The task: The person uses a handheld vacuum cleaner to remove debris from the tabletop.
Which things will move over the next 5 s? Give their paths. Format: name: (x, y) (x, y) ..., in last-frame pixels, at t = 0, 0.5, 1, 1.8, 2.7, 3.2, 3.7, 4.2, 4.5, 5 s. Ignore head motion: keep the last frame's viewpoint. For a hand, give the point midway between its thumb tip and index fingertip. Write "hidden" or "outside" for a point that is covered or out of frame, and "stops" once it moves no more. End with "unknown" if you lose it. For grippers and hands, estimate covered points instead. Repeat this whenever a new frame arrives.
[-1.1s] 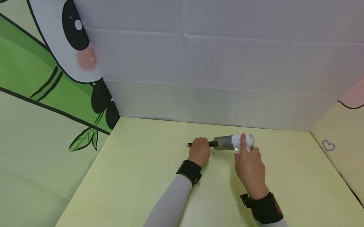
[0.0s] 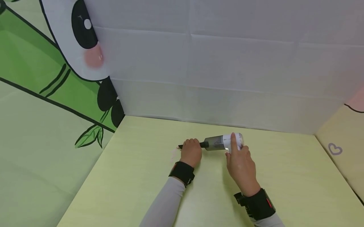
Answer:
white and gray handheld vacuum cleaner: (218, 143) (216, 146) (219, 151) (227, 153) (221, 150) (213, 143) (226, 151) (220, 154) (215, 156) (213, 147)
left hand: (191, 144) (189, 148) (190, 153) (197, 155) (193, 152) (187, 147) (196, 156) (190, 158) (185, 159) (185, 149)
right hand: (224, 144) (223, 148) (226, 152) (235, 154) (228, 150) (220, 144) (233, 151) (227, 155) (222, 157) (219, 149)

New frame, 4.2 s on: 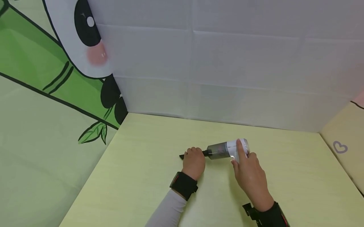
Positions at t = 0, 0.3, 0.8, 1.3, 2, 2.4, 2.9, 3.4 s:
white and gray handheld vacuum cleaner: (222, 150) (217, 152) (215, 144) (216, 142) (237, 156) (246, 159) (242, 142) (236, 141)
left hand: (192, 154) (187, 156) (187, 145) (189, 144) (206, 157) (213, 159) (212, 142) (207, 140)
right hand: (229, 151) (224, 153) (221, 145) (222, 143) (246, 158) (255, 161) (249, 145) (242, 143)

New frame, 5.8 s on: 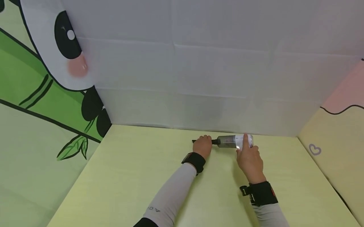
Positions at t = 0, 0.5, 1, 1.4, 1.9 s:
white and gray handheld vacuum cleaner: (230, 141) (244, 150) (258, 158) (265, 164) (276, 161)
left hand: (203, 143) (214, 153) (225, 159) (230, 159) (241, 154)
right hand: (236, 142) (252, 151) (267, 160) (273, 167) (283, 164)

